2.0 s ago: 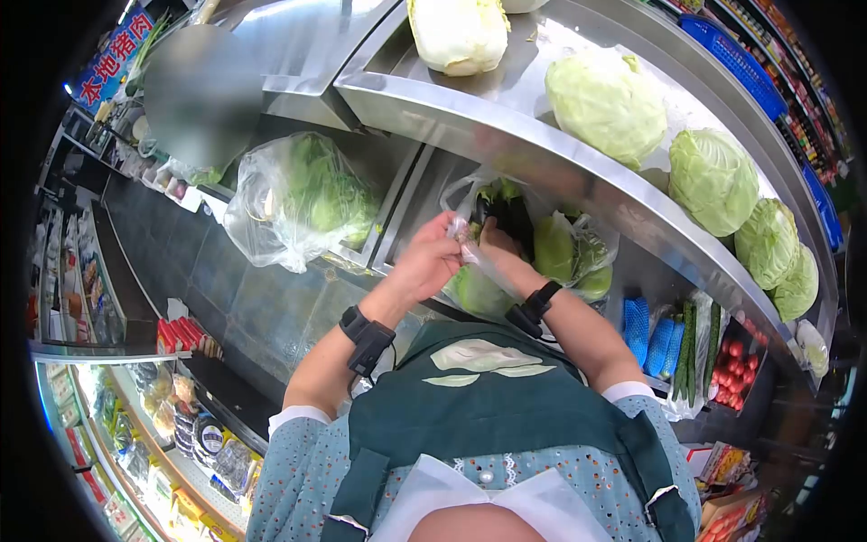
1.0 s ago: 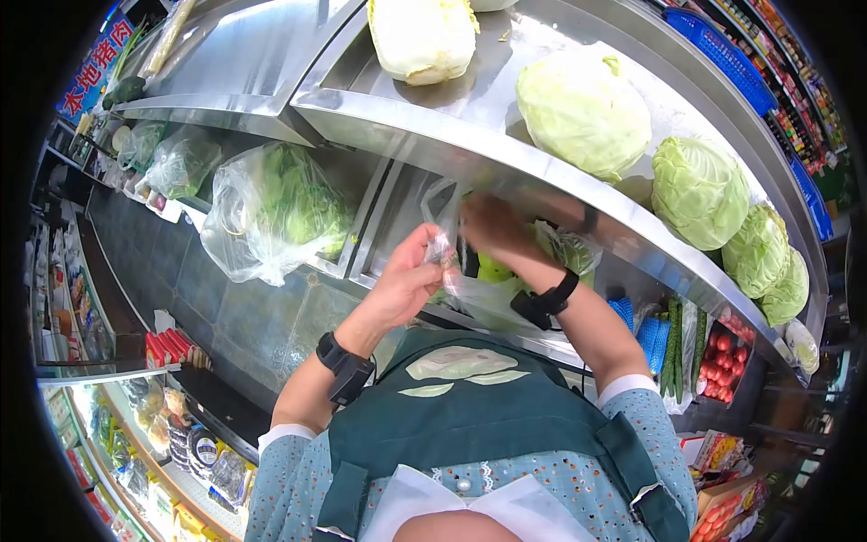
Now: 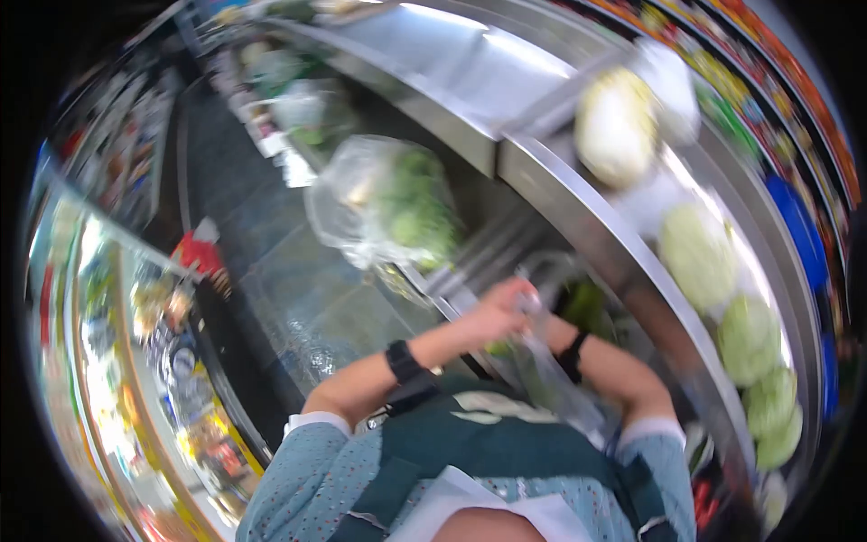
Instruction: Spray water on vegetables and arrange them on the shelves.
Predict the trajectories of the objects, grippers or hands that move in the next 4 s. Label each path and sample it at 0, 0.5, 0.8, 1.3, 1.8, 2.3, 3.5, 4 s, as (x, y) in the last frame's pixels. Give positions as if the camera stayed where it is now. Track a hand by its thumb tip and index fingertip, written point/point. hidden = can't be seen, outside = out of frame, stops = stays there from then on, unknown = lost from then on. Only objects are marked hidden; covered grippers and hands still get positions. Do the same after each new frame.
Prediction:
clear plastic bag of green gourds: (558, 355) (595, 358) (603, 367) (614, 378) (614, 376) (609, 384) (584, 401) (556, 386)
left hand: (537, 341)/(550, 315) (552, 324)/(568, 297) (556, 317)/(569, 298) (582, 328)/(593, 303) (575, 323)/(582, 306) (584, 306)/(587, 296) (624, 335)/(629, 318) (584, 331)/(596, 311)
right hand: (513, 341)/(504, 335) (555, 359)/(541, 342) (604, 380)/(615, 348) (630, 382)/(653, 348) (619, 382)/(646, 350) (673, 429)/(680, 418) (624, 383)/(629, 361) (579, 314)/(582, 316)

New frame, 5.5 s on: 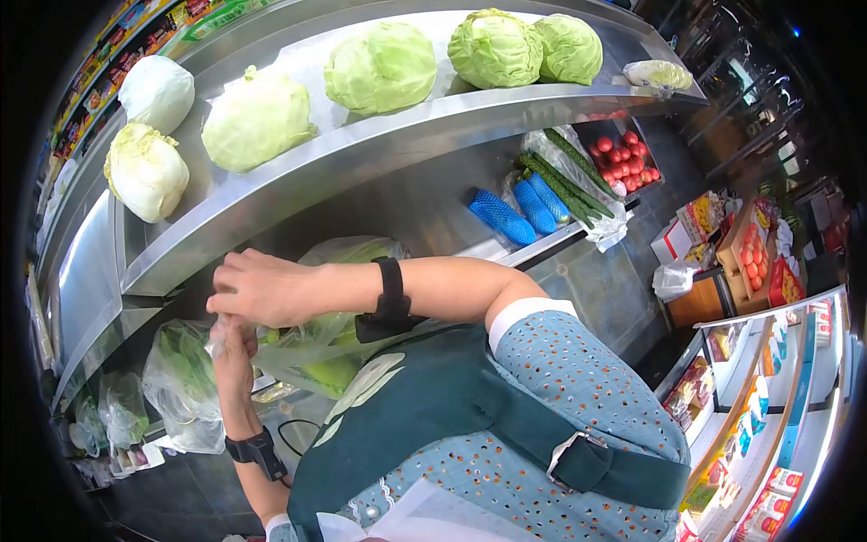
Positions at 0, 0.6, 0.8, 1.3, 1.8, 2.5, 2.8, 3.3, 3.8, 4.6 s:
clear plastic bag of green gourds: (328, 332) (334, 319) (333, 301) (363, 274) (338, 278) (329, 295) (335, 281) (343, 272) (339, 276) (361, 275)
left hand: (226, 309)/(240, 309) (217, 282)/(242, 289) (217, 246)/(252, 257) (221, 237)/(249, 256) (185, 340)/(206, 336) (203, 288)/(230, 293) (208, 267)/(240, 274) (306, 313)/(304, 307) (289, 331)/(268, 321) (582, 217)/(572, 221)
right hand: (240, 322)/(222, 308) (300, 276)/(303, 267) (314, 217)/(324, 218) (324, 235)/(341, 226) (402, 251)/(395, 207) (381, 263)/(379, 257) (356, 216)/(355, 199) (416, 224)/(420, 203) (566, 226)/(571, 219) (595, 201)/(595, 192)

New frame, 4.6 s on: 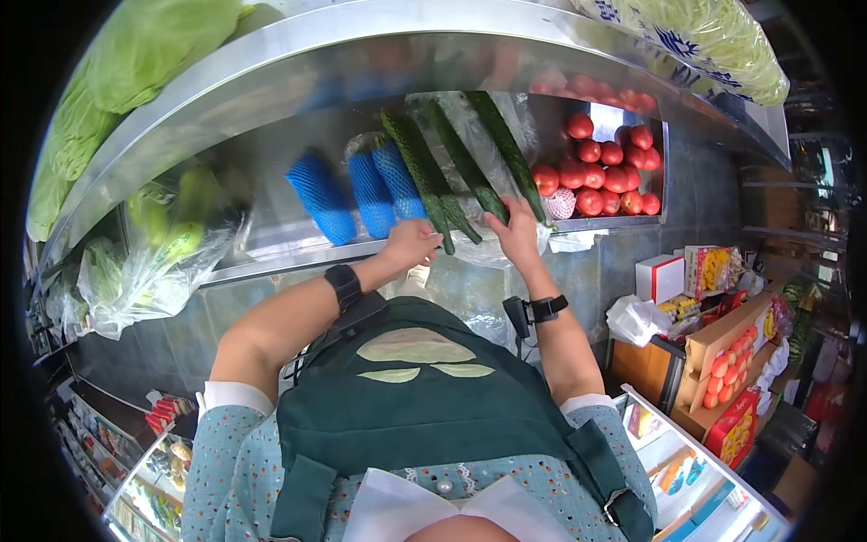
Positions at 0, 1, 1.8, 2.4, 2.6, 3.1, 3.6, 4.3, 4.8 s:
teal and grey spray bottle: hidden hidden hidden hidden hidden (276, 247) (276, 247) (286, 296) (301, 385)
long dark green cucumber: (467, 163) (489, 164) stops
left hand: (441, 234)/(430, 230) (454, 230)/(439, 232) (473, 232)/(458, 228) (348, 266)/(349, 248) (289, 312)/(286, 295) (281, 426)/(278, 420) (332, 412)/(331, 408) (307, 401)/(306, 396) (275, 400)/(272, 389)
right hand: (485, 215)/(498, 199) (462, 213)/(468, 196) (480, 216)/(488, 199) (445, 250)/(445, 240) (383, 297)/(380, 286) (336, 321)/(334, 309) (301, 222)/(309, 213) (310, 276)/(313, 276) (360, 389)/(363, 382)

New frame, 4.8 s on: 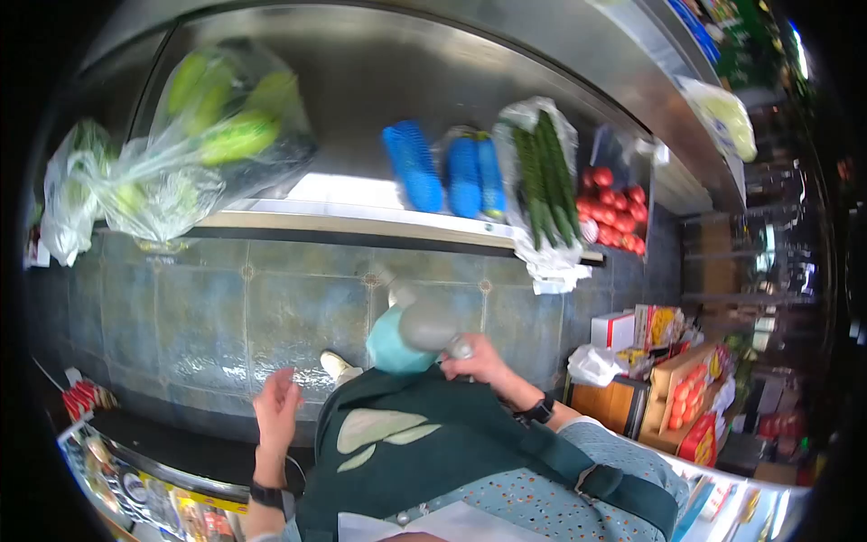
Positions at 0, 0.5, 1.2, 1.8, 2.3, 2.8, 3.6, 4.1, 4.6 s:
teal and grey spray bottle: (409, 333) (644, 273) (653, 224) (655, 225) (653, 226) (652, 261) (641, 254) (641, 230) (629, 258)
left hand: (294, 384)/(291, 369) (388, 318)/(387, 297) (406, 290)/(399, 268) (402, 272)/(397, 251) (409, 283)/(402, 263) (422, 265)/(416, 246) (418, 279)/(410, 259) (429, 271)/(423, 252) (425, 287)/(416, 267)
right hand: (443, 361)/(444, 355) (639, 242)/(627, 256) (625, 182)/(633, 204) (636, 186)/(641, 207) (638, 182)/(641, 203) (636, 226)/(640, 244) (629, 225)/(631, 243) (649, 197)/(643, 217) (641, 227)/(634, 248)

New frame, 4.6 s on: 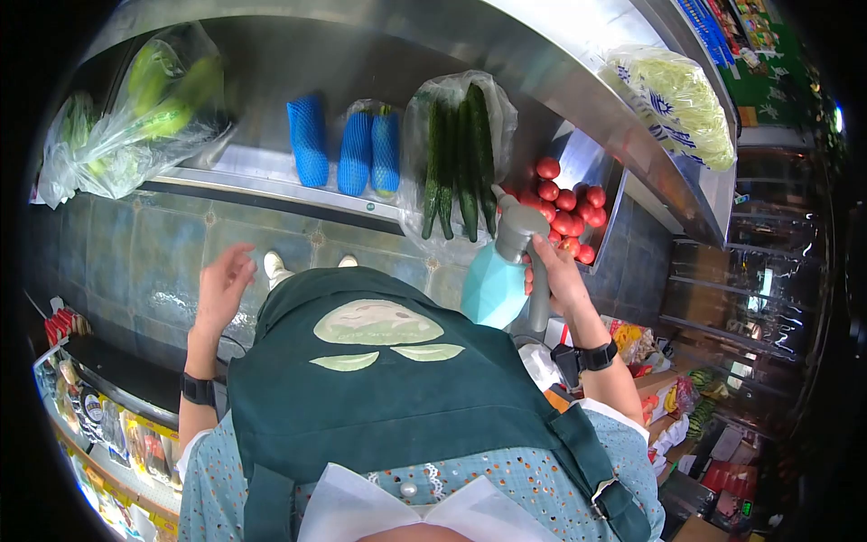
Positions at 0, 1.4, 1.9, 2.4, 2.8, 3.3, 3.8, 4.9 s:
teal and grey spray bottle: (501, 268) (234, 271) (267, 187) (266, 155) hidden hidden hidden hidden
left hand: (251, 262)/(252, 243) (167, 365)/(166, 357) (219, 400)/(216, 395) (220, 384)/(217, 379) (189, 358)/(188, 352) (199, 267)/(202, 251) (388, 239)/(390, 236) (438, 234)/(433, 232)
right hand: (537, 233)/(527, 258) (247, 283)/(252, 272) (268, 195)/(273, 190) (269, 154)/(278, 146) (239, 261)/(239, 257) (356, 246)/(353, 239) (492, 240)/(483, 240) (506, 249)/(504, 250)

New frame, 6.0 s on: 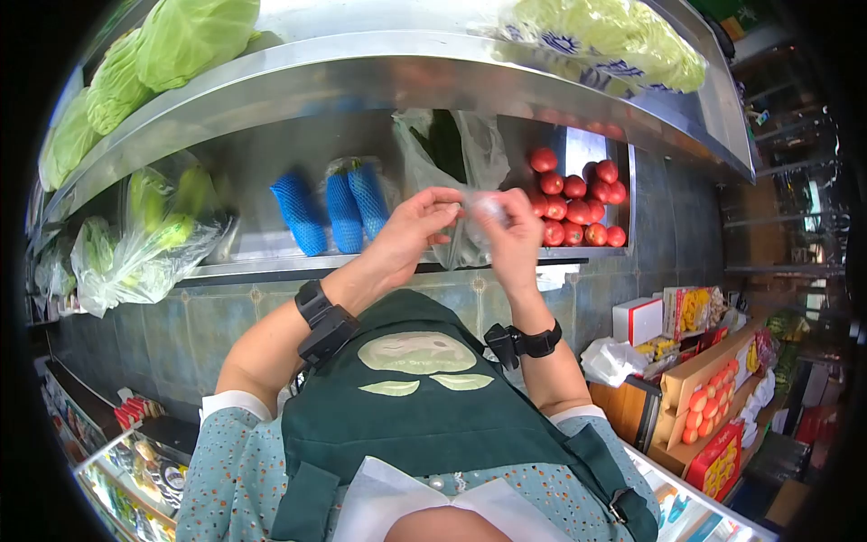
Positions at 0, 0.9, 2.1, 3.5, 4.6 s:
clear plastic bag of cucumbers: (454, 169) (482, 243) (170, 269) (166, 317) (108, 318)
left hand: (455, 205)/(463, 197) (326, 220)/(357, 218) (96, 348)/(100, 347) unknown
right hand: (472, 211)/(484, 190) (334, 403)/(694, 70) (65, 162)/(71, 157) (112, 367)/(109, 321) (72, 378)/(66, 363)

